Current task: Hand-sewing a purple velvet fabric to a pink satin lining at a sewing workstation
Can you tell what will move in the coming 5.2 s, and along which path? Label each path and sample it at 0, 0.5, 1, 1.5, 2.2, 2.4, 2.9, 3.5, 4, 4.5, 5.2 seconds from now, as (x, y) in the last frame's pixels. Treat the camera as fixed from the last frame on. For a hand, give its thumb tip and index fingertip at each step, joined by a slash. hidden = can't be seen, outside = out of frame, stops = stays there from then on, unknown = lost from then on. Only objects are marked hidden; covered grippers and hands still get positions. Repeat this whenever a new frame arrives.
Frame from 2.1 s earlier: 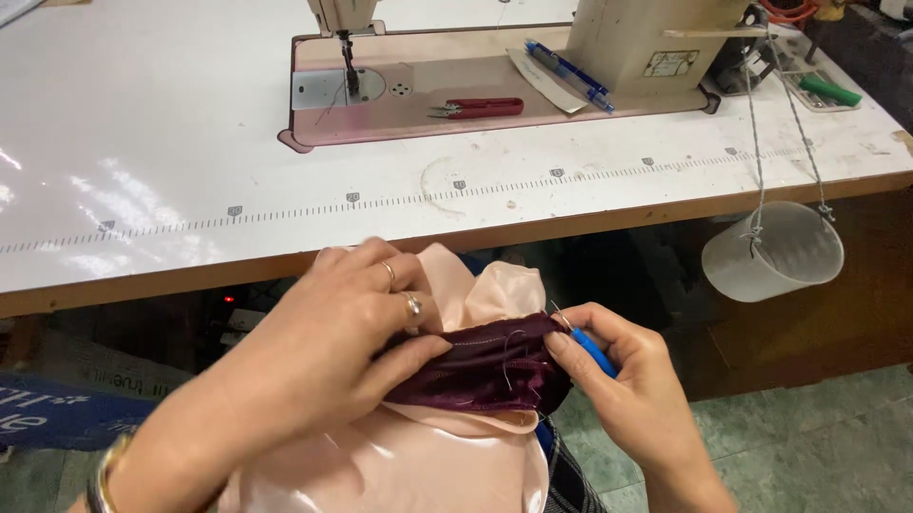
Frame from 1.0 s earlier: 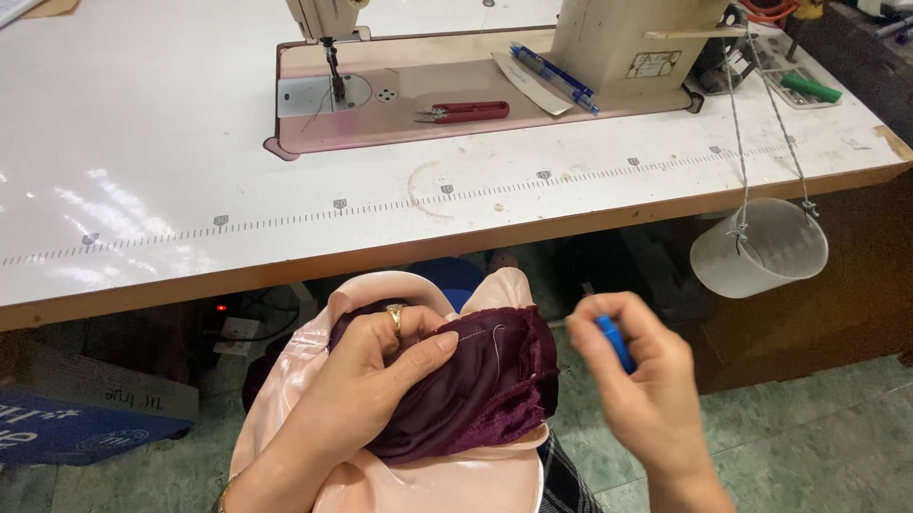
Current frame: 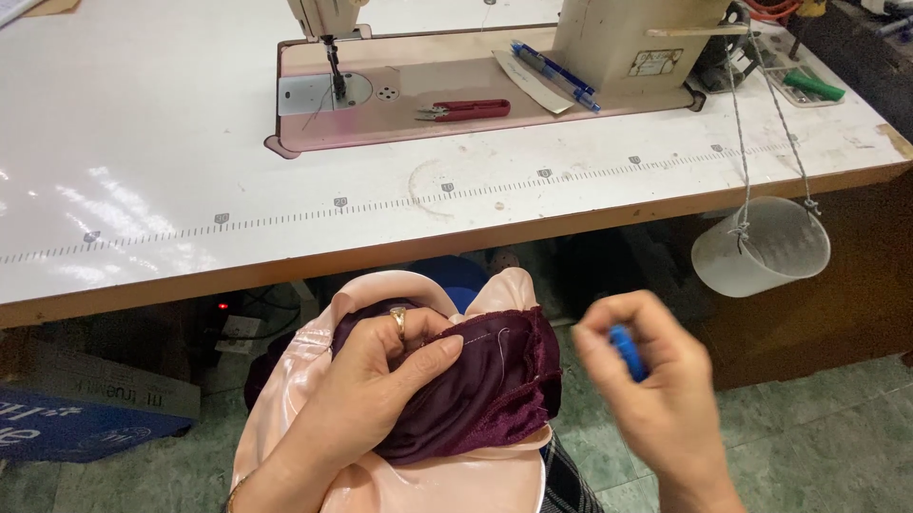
purple velvet and pink satin garment: (428, 413) (427, 413) (423, 415) (423, 418) (421, 420) (420, 421) (420, 422) (421, 430) (443, 450) (460, 439) (448, 419)
blue-handled seam ripper: (626, 351) (630, 327) (600, 383) (579, 398) (551, 416) (552, 416) (551, 414) (547, 424) (543, 432) (575, 399) (614, 358)
left hand: (460, 340)/(464, 363) (458, 341)/(462, 362) (462, 343)/(470, 349) (464, 339)/(473, 358) (464, 341)/(475, 358) (464, 341)/(476, 359) (464, 342)/(475, 360) (473, 346)/(476, 371) (494, 359)/(487, 390) (494, 350)/(478, 385) (485, 330)/(485, 359)
right hand: (580, 334)/(590, 337) (594, 318)/(598, 328) (545, 374)/(531, 364) (509, 377)/(475, 387) (502, 382)/(473, 389) (502, 381)/(474, 389) (501, 380)/(474, 391) (497, 376)/(487, 415) (504, 415)/(508, 443) (513, 365)/(512, 430) (559, 339)/(557, 354)

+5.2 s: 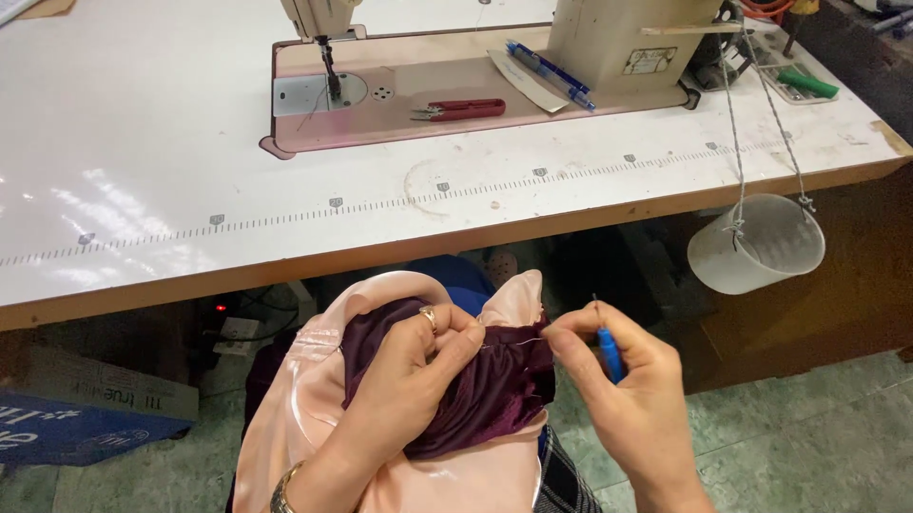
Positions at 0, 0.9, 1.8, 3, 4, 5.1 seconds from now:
purple velvet and pink satin garment: (445, 413) (450, 411) (476, 414) (494, 391) (500, 405) (485, 426)
blue-handled seam ripper: (609, 351) (562, 367) (610, 385) (603, 310) (615, 311) (618, 314)
left hand: (481, 325)/(482, 354) (489, 332)/(486, 358) (518, 337)/(520, 363) (542, 433)/(492, 392) (483, 340)/(535, 309) (511, 339)/(521, 336)
right hand: (555, 333)/(553, 347) (534, 355)/(536, 365) (545, 384)/(552, 326) (556, 305)/(560, 315) (576, 319)/(571, 324) (578, 319)/(569, 321)

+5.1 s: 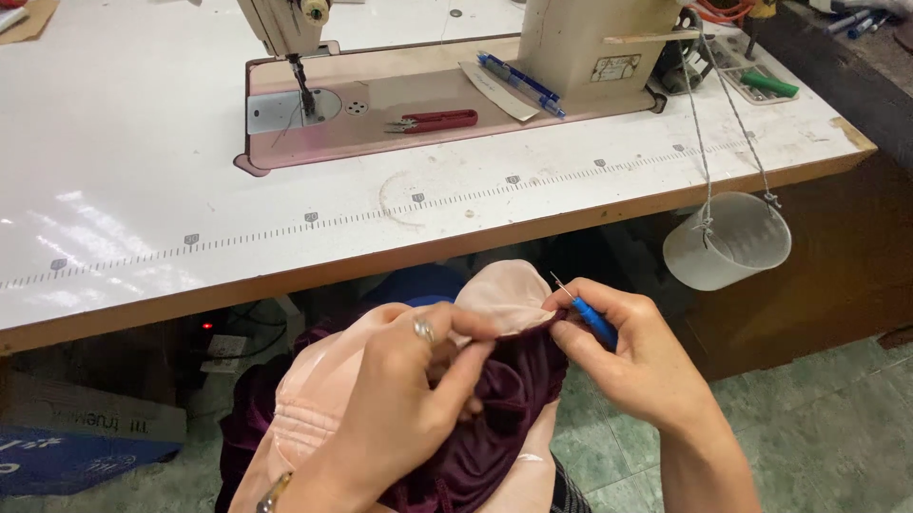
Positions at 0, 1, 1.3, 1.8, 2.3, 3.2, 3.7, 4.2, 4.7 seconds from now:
purple velvet and pink satin garment: (464, 435) (453, 432) (454, 432) (448, 432) (448, 433) stops
blue-handled seam ripper: (591, 318) (596, 328) (576, 342) (579, 370) (582, 400) stops
left hand: (484, 348)/(494, 344) (502, 330)/(495, 334) (500, 331)/(498, 338) (498, 329)/(503, 355) (494, 332)/(504, 353) (495, 334)/(502, 355) (495, 334)/(500, 361) (496, 334)/(502, 358) (503, 343)/(501, 360)
right hand: (553, 325)/(544, 327) (553, 324)/(537, 297) (533, 345)/(524, 319) (565, 323)/(531, 313) (529, 370)/(514, 348) stops

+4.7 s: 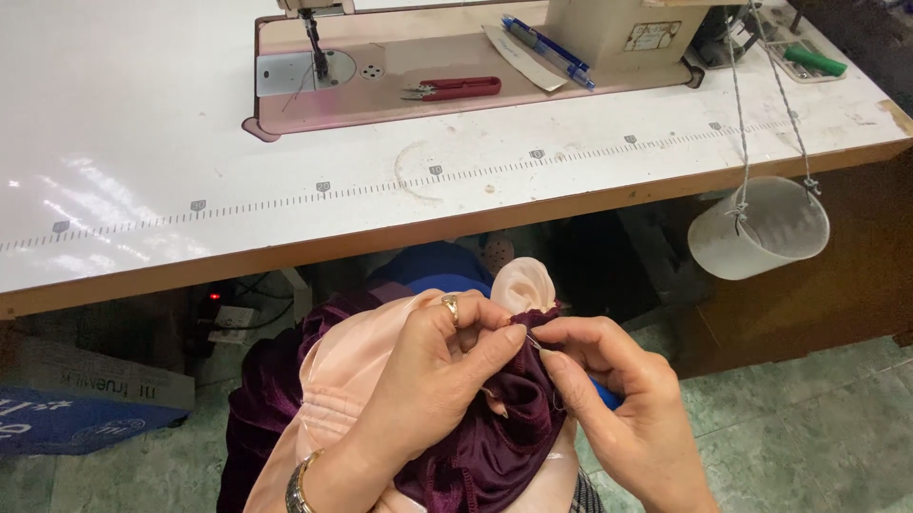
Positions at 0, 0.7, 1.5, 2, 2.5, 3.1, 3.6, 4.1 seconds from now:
blue-handled seam ripper: (605, 393) (608, 393) (600, 388) (628, 437) (606, 343) (612, 402) stops
right hand: (547, 362)/(534, 339) (548, 365)/(535, 341) (545, 359)/(540, 343) (573, 414)/(573, 397) (563, 334)/(563, 329) (558, 369)/(540, 355) (552, 366)/(539, 359) (551, 365)/(537, 357)

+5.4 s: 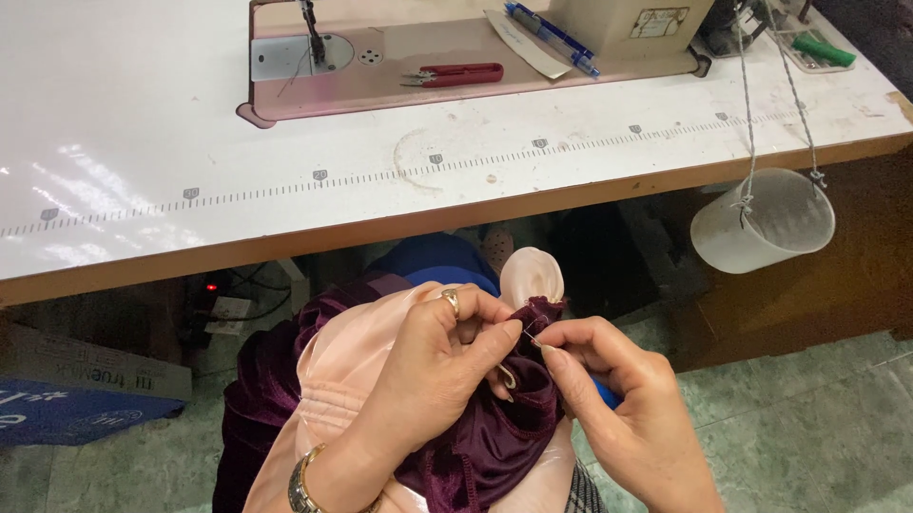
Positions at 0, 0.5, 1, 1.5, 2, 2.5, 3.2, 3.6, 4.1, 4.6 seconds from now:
blue-handled seam ripper: (603, 392) (603, 391) (603, 392) (602, 392) (603, 392) (601, 390) (601, 390) (601, 391) (590, 388) (611, 365)
right hand: (549, 358)/(536, 351) (547, 359)/(538, 354) (548, 360)/(537, 352) (546, 360)/(537, 355) (546, 362)/(536, 355) (545, 360)/(536, 354) (544, 359)/(538, 359) (546, 362)/(537, 358) (538, 364)/(544, 367) (572, 367)/(567, 380)

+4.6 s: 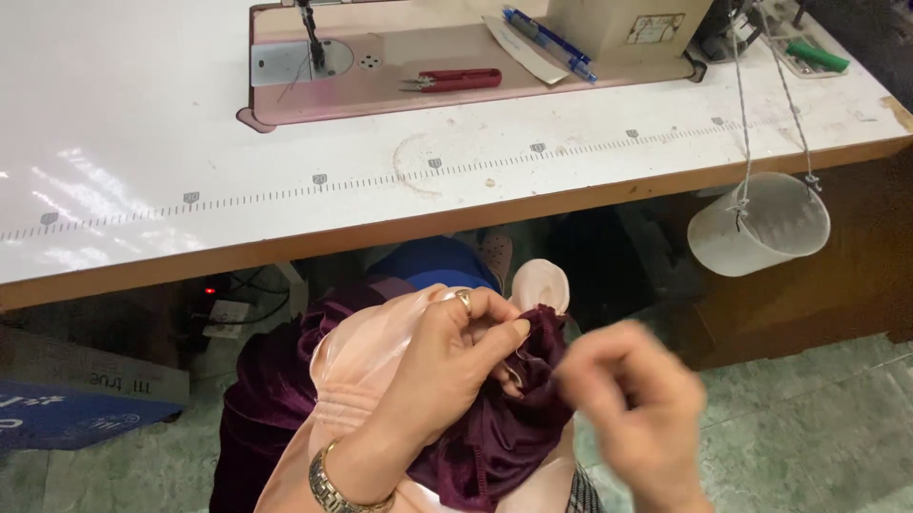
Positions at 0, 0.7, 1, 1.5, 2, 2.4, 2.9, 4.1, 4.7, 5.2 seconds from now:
purple velvet and pink satin garment: (464, 425) (497, 382) (489, 418) (477, 423) (470, 422) (469, 422) (468, 422) (463, 424) stops
blue-handled seam ripper: (610, 364) (637, 335) (640, 333) (620, 330) (616, 351) (639, 363) (694, 317) (605, 391) stops
left hand: (527, 324)/(521, 338) (553, 367)/(525, 334) (544, 343)/(540, 343) (538, 339)/(537, 343) (526, 323)/(521, 348) (523, 317)/(521, 349) (529, 326)/(521, 343) (521, 316)/(521, 341) stops
right hand: (571, 365)/(566, 379) (594, 319)/(593, 320) (602, 315)/(597, 321) (585, 312)/(580, 313) (564, 335)/(556, 320) (586, 342)/(586, 310) (648, 283)/(648, 291) (548, 356)/(538, 346) stops

